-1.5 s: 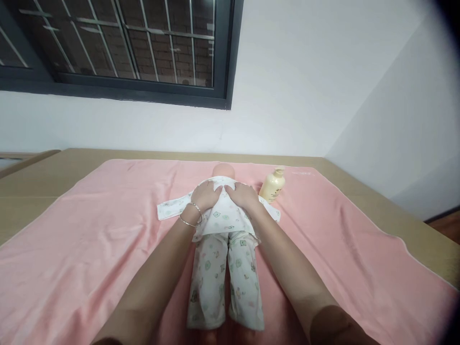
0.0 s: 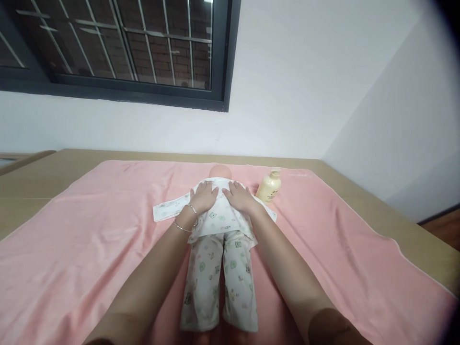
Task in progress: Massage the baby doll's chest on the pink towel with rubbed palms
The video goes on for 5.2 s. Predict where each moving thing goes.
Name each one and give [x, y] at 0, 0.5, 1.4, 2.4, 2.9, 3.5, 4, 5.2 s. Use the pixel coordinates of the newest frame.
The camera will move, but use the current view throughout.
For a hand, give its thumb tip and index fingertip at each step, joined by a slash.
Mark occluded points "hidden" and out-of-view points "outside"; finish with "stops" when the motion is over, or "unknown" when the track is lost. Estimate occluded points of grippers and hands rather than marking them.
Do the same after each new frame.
left hand: [217, 187]/[213, 182] [218, 200]/[216, 194] [216, 185]/[215, 179] [217, 188]/[216, 181] [220, 197]/[217, 188] [218, 198]/[217, 190] [219, 207]/[218, 202] [219, 191]/[215, 183]
right hand: [224, 187]/[229, 182] [224, 197]/[224, 195] [225, 185]/[225, 179] [224, 187]/[225, 181] [223, 196]/[225, 187] [224, 199]/[222, 194] [225, 204]/[223, 200] [223, 189]/[225, 183]

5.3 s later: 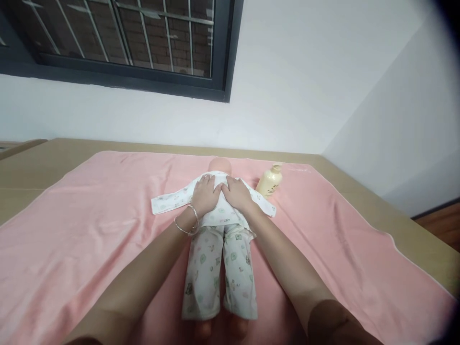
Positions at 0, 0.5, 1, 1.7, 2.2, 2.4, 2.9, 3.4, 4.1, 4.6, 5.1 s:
left hand: [219, 185]/[215, 177] [219, 184]/[216, 178] [218, 184]/[215, 177] [218, 188]/[214, 177] [218, 192]/[218, 185] [219, 187]/[215, 178] [219, 189]/[217, 185] [217, 200]/[218, 196] [217, 187]/[216, 178] [216, 187]/[215, 179] [211, 183]/[212, 179]
right hand: [222, 184]/[225, 178] [223, 184]/[226, 182] [223, 183]/[225, 176] [223, 182]/[226, 174] [221, 187]/[224, 181] [222, 183]/[227, 176] [222, 188]/[224, 181] [219, 197]/[222, 192] [221, 185]/[223, 177] [222, 184]/[224, 176] [215, 188]/[216, 177]

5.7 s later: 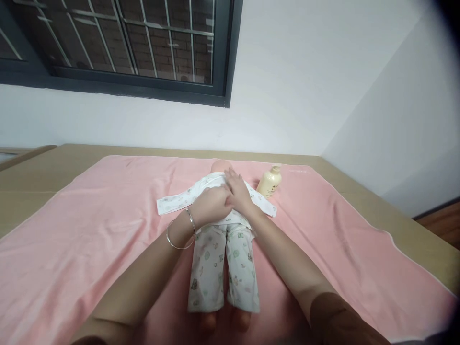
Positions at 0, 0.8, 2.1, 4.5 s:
left hand: [229, 204]/[227, 207] [224, 222]/[226, 228] [250, 157]/[265, 164] unknown
right hand: [223, 185]/[222, 174] [275, 158]/[271, 148] [277, 172]/[269, 163] unknown

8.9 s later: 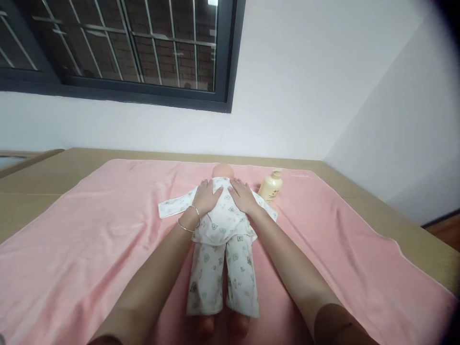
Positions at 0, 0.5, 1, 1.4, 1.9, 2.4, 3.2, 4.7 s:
right hand: [229, 187]/[229, 180] [224, 191]/[223, 183] [225, 198]/[222, 198] [226, 188]/[230, 181] [226, 189]/[230, 182] [226, 204]/[223, 192] [220, 207]/[220, 191] [228, 187]/[231, 181]

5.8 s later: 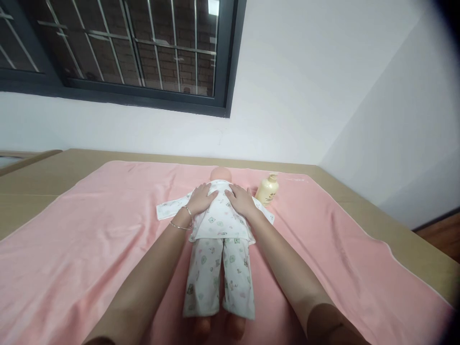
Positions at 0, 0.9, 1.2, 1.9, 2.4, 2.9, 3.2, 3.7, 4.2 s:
left hand: [217, 191]/[212, 184] [218, 191]/[214, 187] [219, 201]/[218, 200] [220, 205]/[221, 193] [219, 205]/[220, 195] [220, 191]/[214, 184] [220, 191]/[215, 186] [219, 191]/[215, 189] [219, 191]/[212, 186]
right hand: [227, 190]/[227, 186] [224, 192]/[225, 185] [220, 201]/[220, 200] [221, 202]/[220, 192] [224, 206]/[222, 197] [224, 192]/[227, 184] stops

